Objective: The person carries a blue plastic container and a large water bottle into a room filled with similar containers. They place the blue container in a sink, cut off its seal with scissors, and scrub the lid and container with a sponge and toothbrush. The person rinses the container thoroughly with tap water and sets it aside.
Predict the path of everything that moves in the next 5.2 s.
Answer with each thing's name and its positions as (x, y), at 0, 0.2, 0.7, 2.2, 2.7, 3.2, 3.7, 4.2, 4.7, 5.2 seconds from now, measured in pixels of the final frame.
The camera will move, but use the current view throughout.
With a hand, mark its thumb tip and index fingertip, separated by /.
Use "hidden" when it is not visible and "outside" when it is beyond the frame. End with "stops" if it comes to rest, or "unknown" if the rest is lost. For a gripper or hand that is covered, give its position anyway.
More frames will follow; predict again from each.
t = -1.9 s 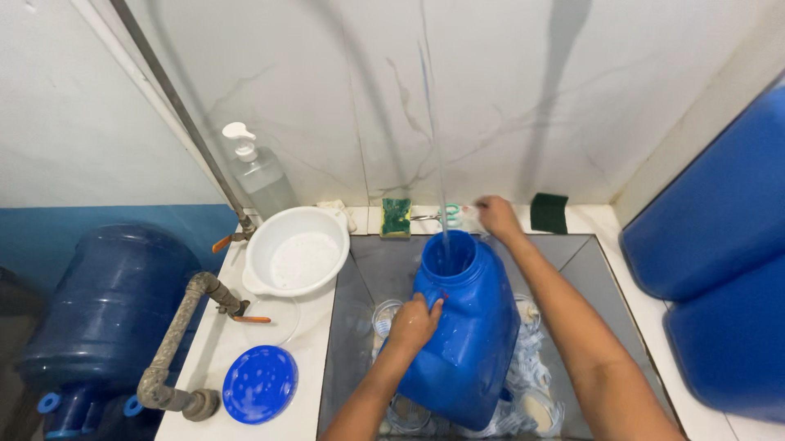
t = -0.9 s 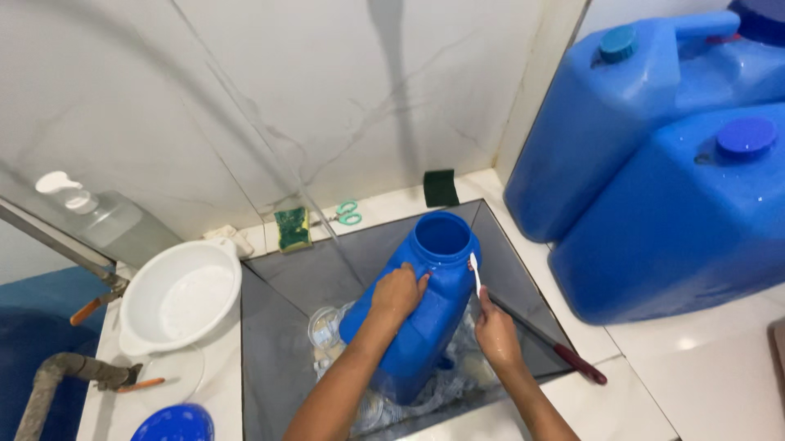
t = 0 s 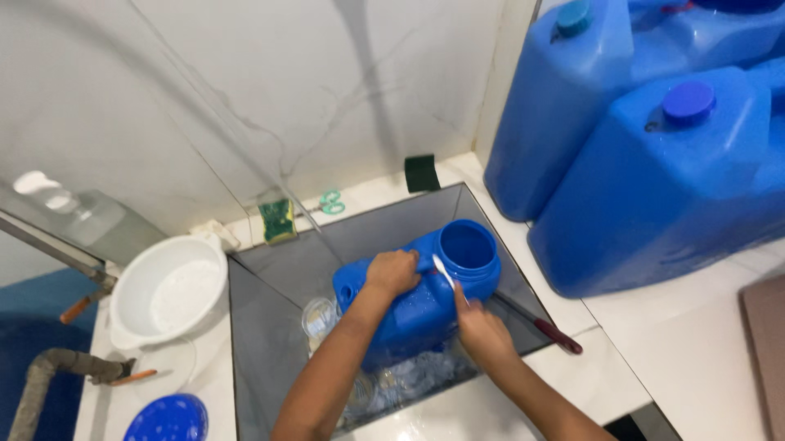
blue plastic jerrycan: (417, 298) (423, 299) (418, 292) (426, 277) (438, 273) (457, 263) (449, 279) (384, 270) (305, 281) (339, 278)
red and white toothbrush: (446, 276) (449, 271) (486, 236) (379, 125) stops
left hand: (417, 276)/(410, 264) (421, 277)/(415, 264) (412, 281)/(402, 270) (395, 263)/(380, 268) (408, 256)/(390, 251) (440, 232)/(429, 208) (420, 245)/(417, 255) (357, 347)/(379, 343) (240, 379)/(268, 357) (222, 385)/(253, 370)
right hand: (470, 324)/(464, 283) (464, 311)/(460, 273) (492, 262)/(488, 244) (389, 192)/(388, 199) (404, 175)/(403, 181) (409, 179)/(404, 185) (426, 256)/(407, 224) (359, 200)/(348, 161) (309, 131)/(325, 109) (377, 130)/(381, 116)

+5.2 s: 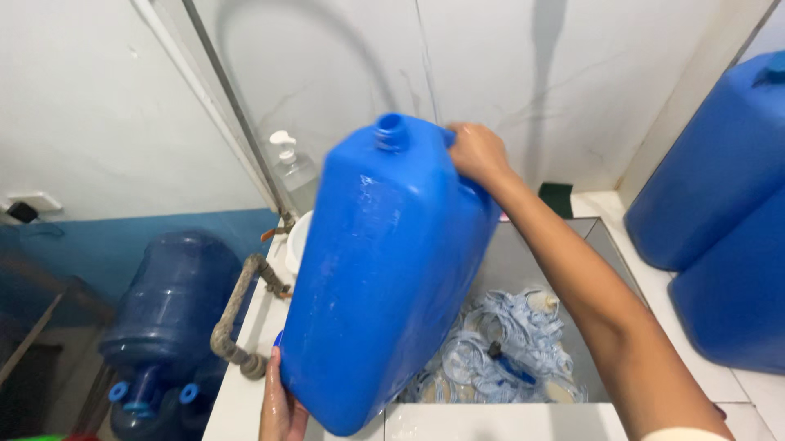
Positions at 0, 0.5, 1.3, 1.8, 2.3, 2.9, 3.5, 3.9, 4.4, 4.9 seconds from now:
blue plastic jerrycan: (386, 276) (502, 277) (452, 298) (460, 299) (464, 287) (401, 310) (352, 314) (361, 297) (359, 306) (348, 316)
dark green scouring pad: (556, 198) (556, 198) (556, 198) (556, 198) (556, 198) (507, 173) hidden hidden hidden hidden
left hand: (270, 348)/(293, 343) (419, 186)/(414, 173) (386, 229)/(377, 221) (444, 264)/(428, 255) (463, 261)/(449, 248) (329, 324)/(334, 288) (268, 367)/(259, 334) (273, 341)/(269, 314) (263, 346)/(258, 320) (255, 353)/(252, 328)
right hand: (445, 151)/(449, 140) (521, 288)/(510, 286) (489, 247)/(507, 226) (447, 199)/(446, 203) (442, 198)/(439, 203) (512, 206)/(511, 189) (435, 244)/(410, 260) (447, 248)/(424, 267) (434, 275)/(415, 288) (420, 269)/(409, 265)

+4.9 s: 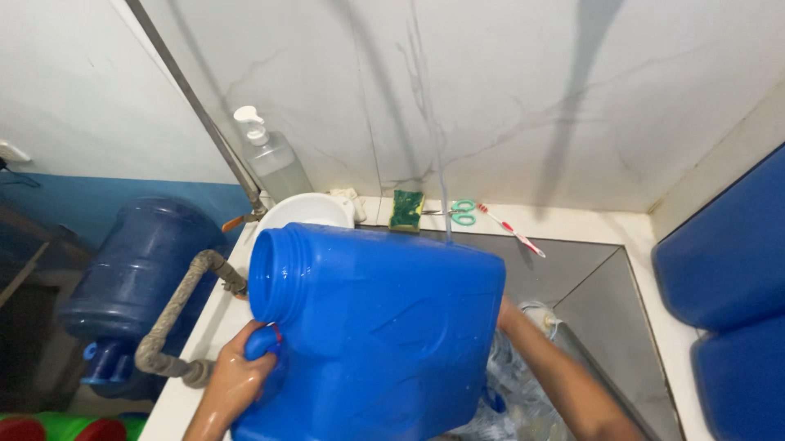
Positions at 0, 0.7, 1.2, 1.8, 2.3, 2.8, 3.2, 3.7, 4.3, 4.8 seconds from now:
blue plastic jerrycan: (378, 331) (359, 320) (360, 313) (362, 328) (354, 320) (373, 309) (386, 320) (391, 317) (391, 328) (390, 310)
dark green scouring pad: hidden hidden (510, 302) (501, 262) (492, 324) (486, 361) (499, 347) (514, 331) (529, 314) (528, 332)
left hand: (277, 354)/(277, 324) (269, 342)/(273, 312) (273, 336)/(275, 303) (275, 344)/(279, 310) (273, 341)/(273, 306) (281, 343)/(282, 311) (281, 354)/(286, 319) (280, 340)/(284, 309) (299, 325)/(304, 297) (304, 322)/(305, 290)
right hand: (462, 285)/(449, 277) (474, 286)/(478, 282) (450, 308)/(461, 281) (441, 272)/(448, 247) (464, 282)/(453, 273) (478, 297)/(452, 307) (482, 295)/(452, 313) (484, 283)/(453, 298) (525, 273)/(485, 284) (493, 312)/(493, 306)

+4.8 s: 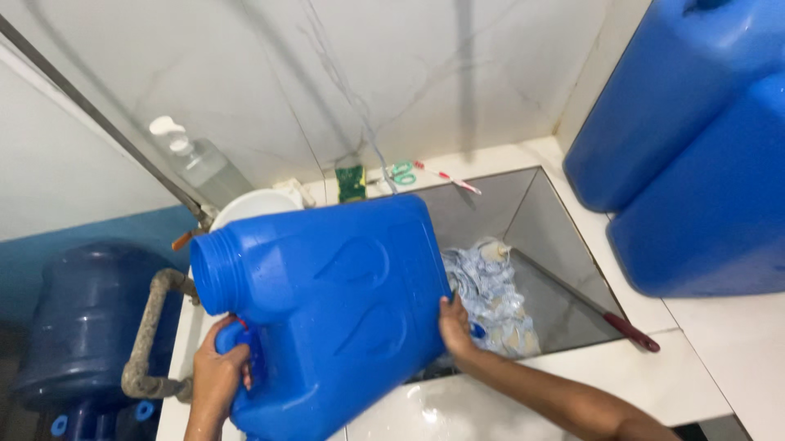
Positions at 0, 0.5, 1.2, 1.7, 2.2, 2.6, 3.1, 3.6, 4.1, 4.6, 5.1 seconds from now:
blue plastic jerrycan: (334, 312) (339, 312) (357, 348) (413, 319) (434, 297) (451, 291) (431, 303) (426, 304) (429, 302) (404, 327) (344, 344)
dark green scouring pad: (451, 298) (431, 303) (492, 213) (512, 163) stops
left hand: (247, 348)/(243, 317) (259, 342)/(252, 309) (288, 371)/(282, 328) (367, 319)/(354, 290) (408, 269)/(406, 246) (431, 261)/(432, 240) (388, 287)/(397, 273) (369, 285)/(377, 265) (400, 282)/(390, 271) (376, 326)/(369, 307) (211, 386)/(195, 361)
right hand: (436, 287)/(438, 281) (407, 315)/(423, 290) (487, 221)/(502, 208) (395, 209)/(395, 214) (399, 199)/(395, 204) (402, 202)/(400, 208) (399, 203)/(399, 213) (392, 203)/(395, 214) (391, 199)/(392, 208) (396, 207)/(397, 213) (443, 277)/(435, 265)

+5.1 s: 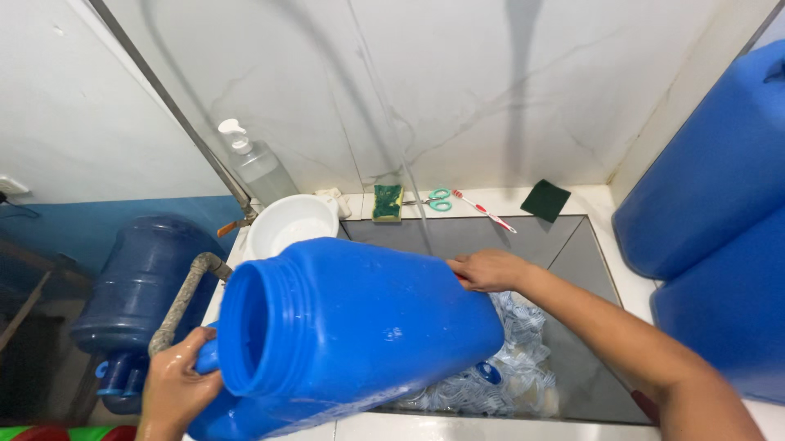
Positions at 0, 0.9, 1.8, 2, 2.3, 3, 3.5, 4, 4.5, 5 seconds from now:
blue plastic jerrycan: (356, 333) (451, 305) (457, 289) (465, 296) (471, 305) (454, 287) (466, 286) (477, 305) (424, 265) (394, 280)
left hand: (235, 357)/(222, 333) (428, 282)/(422, 286) (443, 263)/(424, 261) (444, 263)/(430, 262) (445, 276)/(434, 270) (430, 252)/(413, 242) (449, 248)/(433, 240) (418, 310)/(421, 307) (357, 342)/(377, 333) (295, 355)/(319, 344)
right hand: (455, 280)/(449, 267) (429, 196)/(427, 201) (408, 194)/(410, 203) (409, 241)/(428, 243) (448, 268)/(468, 253) (448, 183)/(444, 191) (440, 189)/(441, 194) (456, 286)/(452, 251) (416, 136)/(425, 113) (407, 143)/(424, 135)

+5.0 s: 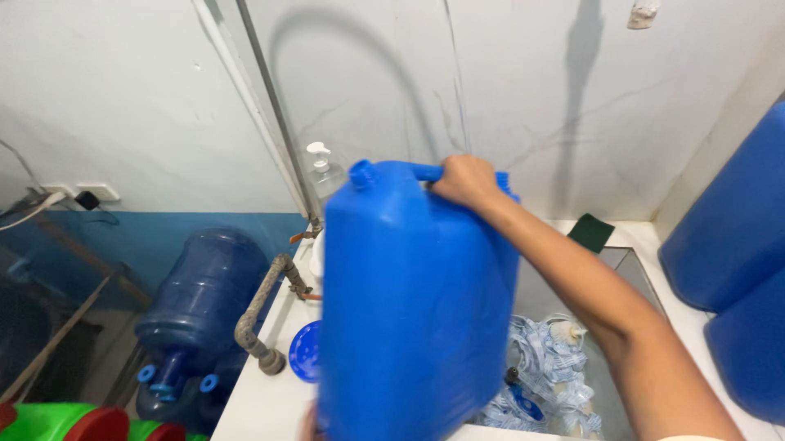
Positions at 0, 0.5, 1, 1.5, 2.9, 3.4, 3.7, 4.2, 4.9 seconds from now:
blue plastic jerrycan: (415, 304) (393, 291) (400, 295) (435, 269) (470, 310) (498, 301) (485, 307) (476, 308) (467, 306)
red and white toothbrush: hidden hidden hidden hidden hidden hidden hidden (525, 208) (503, 236)
left hand: (315, 376)/(337, 368) (280, 383)/(302, 370) (248, 344)/(270, 334) (477, 228)/(456, 182) (446, 278)/(427, 274) (487, 268)/(472, 249) (467, 282)/(446, 281) (456, 279)/(435, 282) (456, 275)/(437, 277)
right hand: (431, 178)/(446, 172) (426, 172)/(445, 170) (493, 229)/(494, 217) (475, 296)/(470, 290) (465, 216)/(462, 220) (468, 212)/(463, 219) (489, 205)/(487, 208) (540, 241)/(539, 230) (509, 277)/(504, 254)

